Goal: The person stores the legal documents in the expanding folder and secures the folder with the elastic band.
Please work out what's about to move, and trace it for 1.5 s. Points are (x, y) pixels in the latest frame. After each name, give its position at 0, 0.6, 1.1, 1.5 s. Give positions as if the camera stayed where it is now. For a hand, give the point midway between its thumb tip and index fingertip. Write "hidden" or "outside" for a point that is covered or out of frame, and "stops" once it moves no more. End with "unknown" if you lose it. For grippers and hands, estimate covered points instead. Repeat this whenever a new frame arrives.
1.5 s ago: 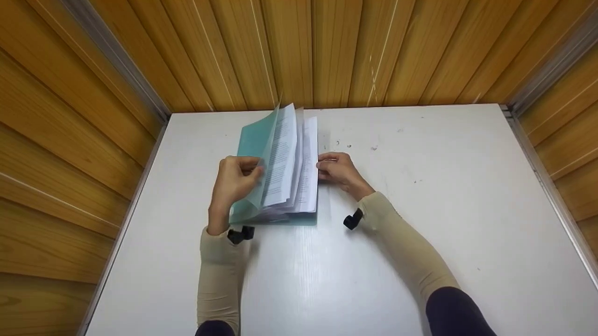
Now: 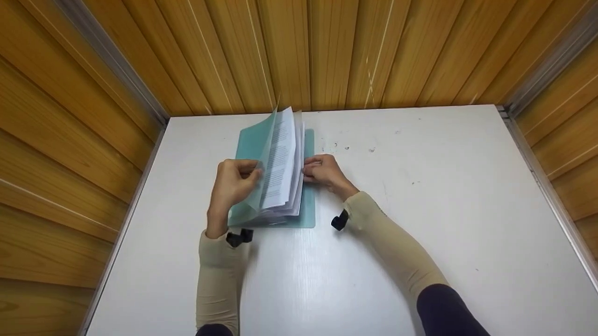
right hand: (307, 171) (306, 171) (312, 172) (323, 172)

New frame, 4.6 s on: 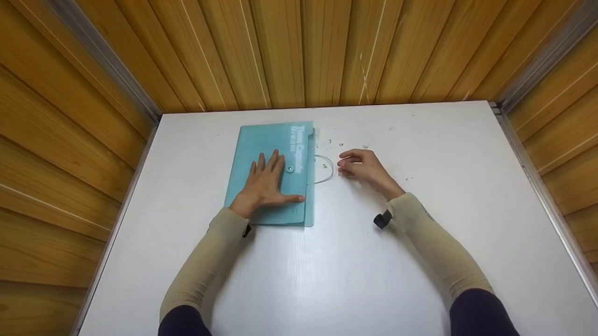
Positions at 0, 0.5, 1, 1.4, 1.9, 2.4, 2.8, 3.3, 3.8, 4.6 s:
pale green elastic loop: (334, 169) (334, 169) (334, 169) (332, 170) (325, 168) (316, 167) (309, 166) (299, 167) (294, 168) (289, 169)
right hand: (346, 164) (344, 166) (339, 170) (338, 172) (329, 169) (319, 168) (311, 167) (304, 170) (299, 172) (295, 173)

